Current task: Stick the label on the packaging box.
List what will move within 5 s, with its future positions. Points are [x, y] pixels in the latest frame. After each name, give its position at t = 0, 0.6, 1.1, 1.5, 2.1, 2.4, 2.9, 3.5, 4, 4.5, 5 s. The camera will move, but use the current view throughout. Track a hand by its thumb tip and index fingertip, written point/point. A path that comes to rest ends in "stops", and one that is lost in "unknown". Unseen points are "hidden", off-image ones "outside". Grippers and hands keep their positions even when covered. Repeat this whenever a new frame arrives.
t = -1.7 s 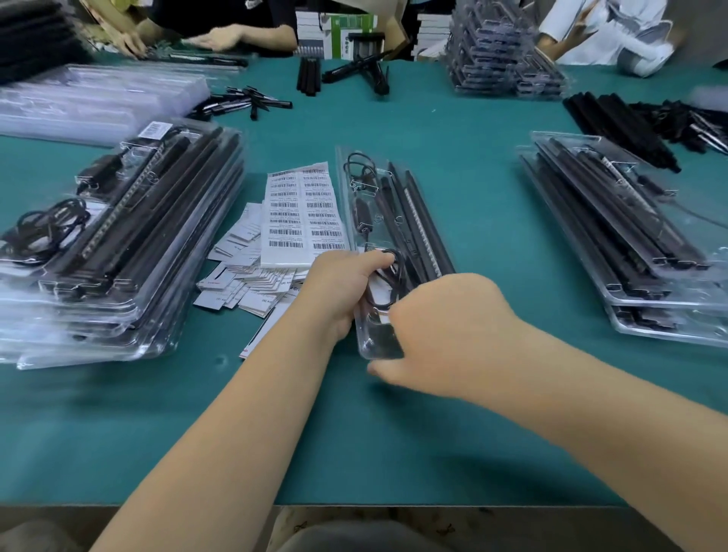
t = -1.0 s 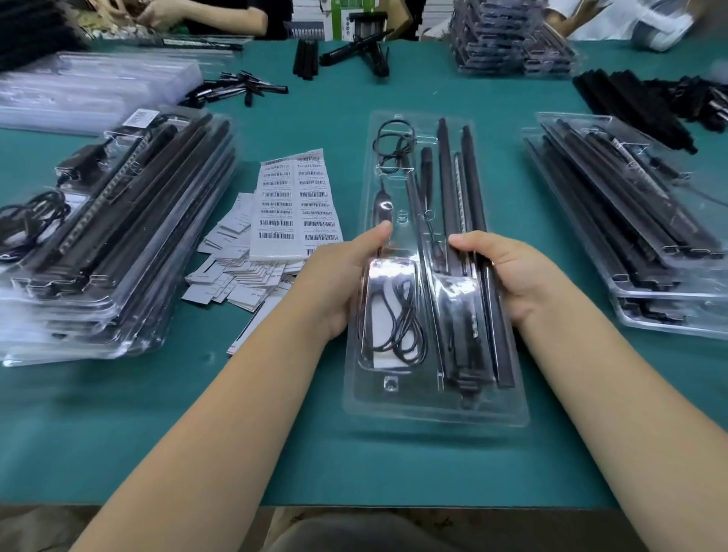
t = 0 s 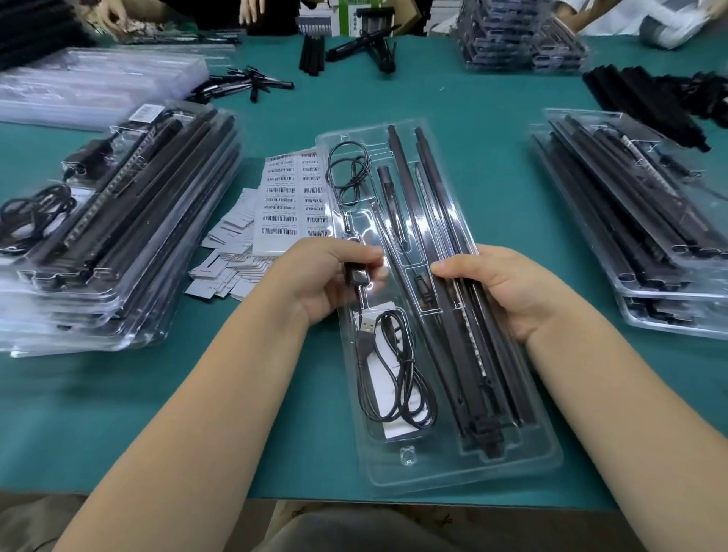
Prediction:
clear plastic blister package with black grow light: [421, 282] [428, 296] [403, 318] [396, 320] [401, 313] [446, 271] [445, 267] [448, 325] stops
sheet of barcode labels: [291, 203] [291, 203] [291, 203] [291, 203] [291, 203] [299, 200] [299, 191] [397, 217] [412, 273] [434, 255] [444, 264]
left hand: [383, 261]/[379, 260] [330, 189]/[343, 214] [299, 188]/[301, 196] [291, 185]/[288, 199] [271, 168]/[289, 177] [251, 198]/[240, 186] [282, 213]/[236, 159] [394, 251]/[395, 192] [420, 236]/[419, 221] [411, 226]/[400, 217] [416, 236]/[430, 239]
right hand: [432, 275]/[430, 276] [460, 274]/[440, 279] [432, 307]/[416, 303] [429, 312]/[412, 304] [433, 302]/[419, 300] [455, 244]/[450, 255] [463, 232]/[495, 233] [411, 246]/[427, 194] [423, 233]/[424, 231] [436, 243]/[421, 240] [422, 244]/[421, 243]

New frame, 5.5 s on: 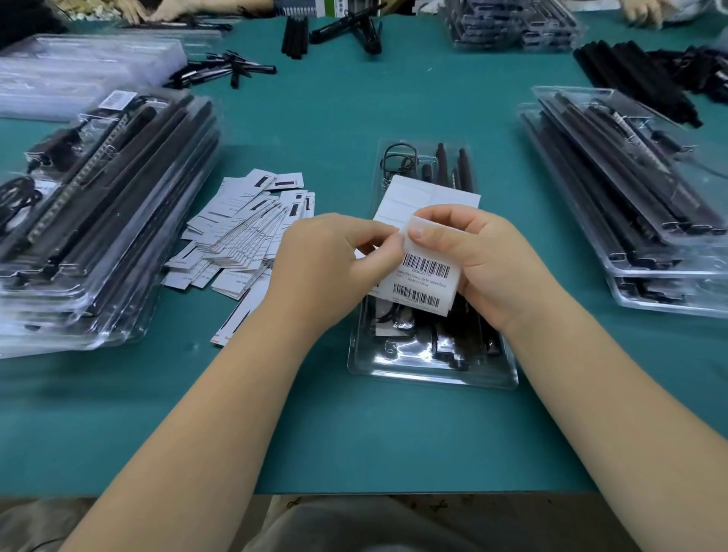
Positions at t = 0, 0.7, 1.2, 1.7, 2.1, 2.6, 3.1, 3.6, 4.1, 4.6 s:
sheet of barcode labels: [421, 248] [428, 242] [432, 239] [419, 240] [420, 239] [416, 234] [435, 245] [414, 246] [208, 171] [289, 179]
small white barcode label: hidden hidden hidden [390, 220] [386, 221] [333, 161] [423, 195] [531, 137] [519, 151] [488, 162]
left hand: [399, 230]/[406, 245] [406, 231]/[415, 224] [419, 235]/[424, 228] [402, 223]/[408, 234] [400, 224]/[402, 229] [310, 162]/[319, 168] [400, 211]/[399, 208] [407, 229]/[403, 221] [187, 163]/[161, 126] [268, 186]/[254, 195]
right hand: [410, 232]/[407, 226] [417, 232]/[418, 202] [422, 232]/[418, 231] [424, 228]/[409, 224] [421, 230]/[404, 224] [437, 219]/[464, 157] [452, 177]/[432, 225] [508, 165]/[510, 171] [504, 170]/[504, 178] [464, 195]/[489, 161]

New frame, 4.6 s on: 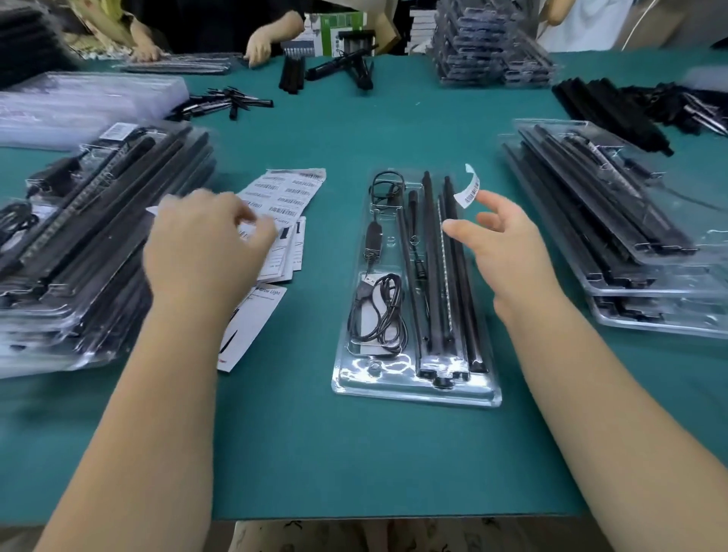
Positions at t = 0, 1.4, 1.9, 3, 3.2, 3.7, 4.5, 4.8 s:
clear plastic blister package with black grow light: [415, 277] [421, 340] [417, 342] [413, 357] [411, 361] [407, 364] [407, 371] [407, 375]
sheet of barcode labels: [273, 203] [265, 220] stops
small white barcode label: [468, 188] [396, 173] [393, 179] [351, 204] [345, 232] [344, 256] [346, 258] [346, 262]
left hand: [257, 210]/[245, 219] [377, 271]/[376, 243] [315, 231]/[313, 221] [334, 247]/[339, 248] [335, 252]/[347, 250] [331, 254]/[343, 254] [338, 286]/[350, 261] [316, 275]/[339, 263]
right hand: [445, 218]/[469, 187] [397, 174]/[401, 183] [403, 195]/[402, 185] [347, 200]/[368, 220] [344, 227]/[355, 227] [343, 247]/[358, 265] [345, 221]/[374, 249] [322, 241]/[364, 249]

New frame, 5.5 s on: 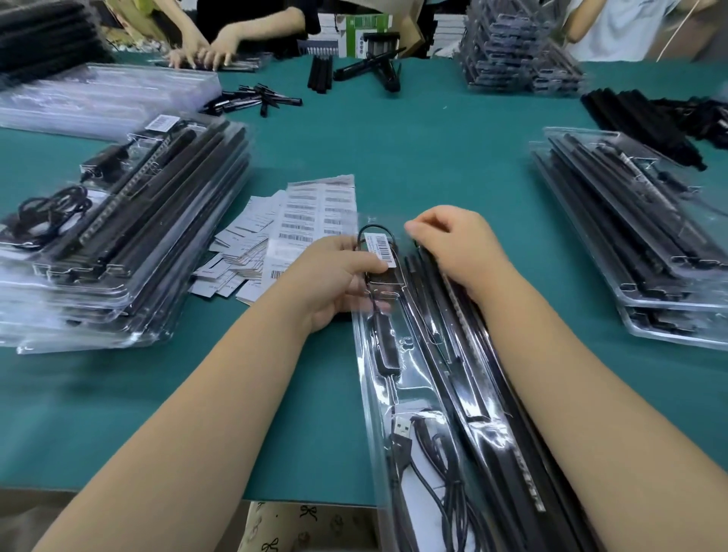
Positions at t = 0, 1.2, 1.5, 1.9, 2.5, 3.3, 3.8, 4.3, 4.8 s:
clear plastic blister package with black grow light: [441, 359] [402, 233] [426, 232] [475, 194] [475, 187] [465, 212] [452, 205] [440, 244] [430, 239]
small white barcode label: [380, 249] [394, 113] [412, 118] [503, 89] [513, 86] [494, 111] hidden hidden hidden
left hand: [385, 270]/[386, 256] [338, 193]/[368, 210] [381, 232]/[392, 248] [385, 251]/[392, 249] [364, 240]/[360, 233] [410, 244]/[405, 226] [431, 257]/[447, 214] [495, 364]/[492, 290] [483, 324]/[485, 275]
right hand: [405, 224]/[408, 234] [457, 202]/[424, 209] [468, 203]/[453, 205] [509, 191]/[504, 186] [497, 195]/[493, 192] [473, 207]/[474, 208] [497, 183]/[488, 184] [504, 252]/[495, 245] [500, 245]/[497, 245]

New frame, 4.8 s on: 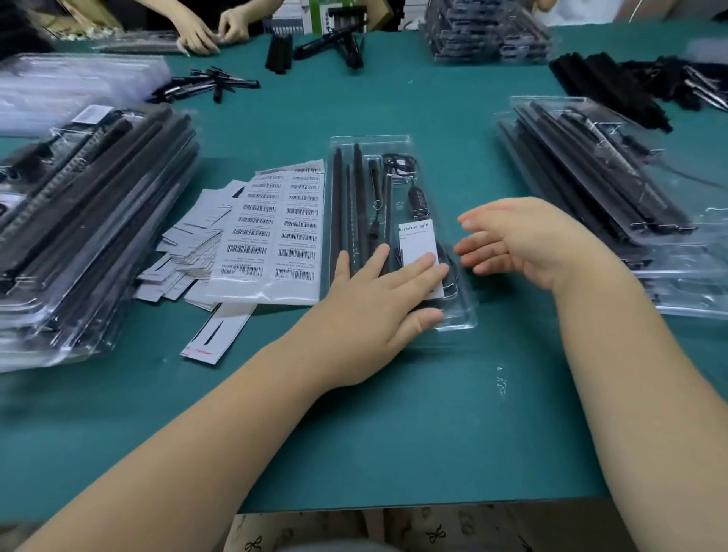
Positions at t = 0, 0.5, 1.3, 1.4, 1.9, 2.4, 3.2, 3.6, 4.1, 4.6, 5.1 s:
clear plastic blister package with black grow light: [387, 222] [385, 225] [382, 223] [384, 224] [386, 214] [380, 200] [380, 198] [381, 201] [372, 195] [367, 191] [366, 189]
left hand: [438, 309]/[445, 256] [436, 307]/[454, 261] [438, 349]/[446, 261] [421, 337]/[431, 268] [428, 309]/[418, 294] [421, 262]/[409, 270] [403, 281]/[405, 227] [408, 275]/[414, 227] [399, 258]/[408, 215] [398, 255]/[406, 213] [396, 252]/[405, 210]
right hand: [461, 223]/[458, 224] [453, 224]/[451, 230] [434, 270]/[457, 297] [437, 270]/[458, 295] [440, 250]/[459, 276] [413, 241]/[421, 281] [428, 259]/[432, 273] [437, 259]/[443, 266] [430, 239]/[435, 253] [422, 232]/[435, 250] [425, 231]/[431, 249]

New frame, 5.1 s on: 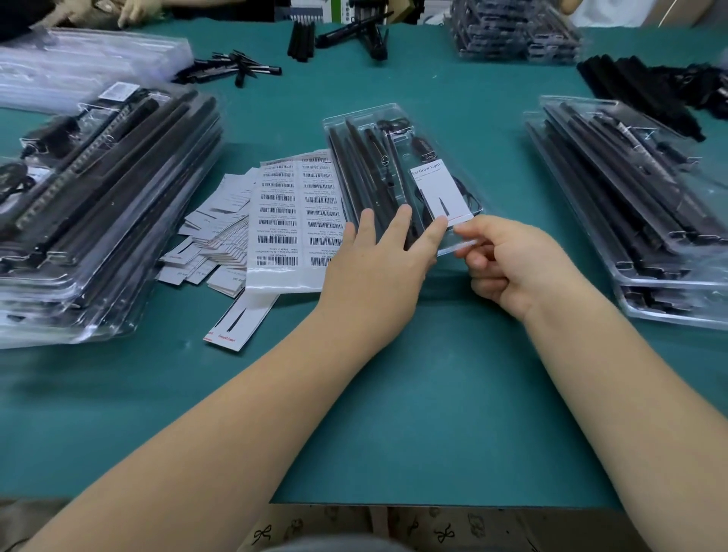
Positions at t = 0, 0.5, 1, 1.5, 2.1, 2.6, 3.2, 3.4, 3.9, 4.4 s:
clear plastic blister package with black grow light: [396, 182] [397, 177] [398, 176] [394, 180] [417, 206] [382, 223] [427, 303] [426, 301] [415, 303] [430, 269]
left hand: [423, 248]/[435, 205] [419, 250]/[432, 203] [425, 250]/[435, 202] [424, 249]/[428, 210] [473, 297]/[457, 279] [344, 185]/[362, 197] [404, 261]/[399, 263] [404, 258]/[399, 265] [394, 254]/[392, 266] [402, 263]/[409, 264]
right hand: [453, 228]/[459, 246] [450, 221]/[464, 237] [453, 221]/[468, 230] [450, 223]/[450, 246] [472, 231]/[458, 239] [459, 250]/[428, 245] [437, 246]/[442, 247] [439, 252]/[440, 248] [431, 256]/[432, 241] [461, 231]/[468, 221]

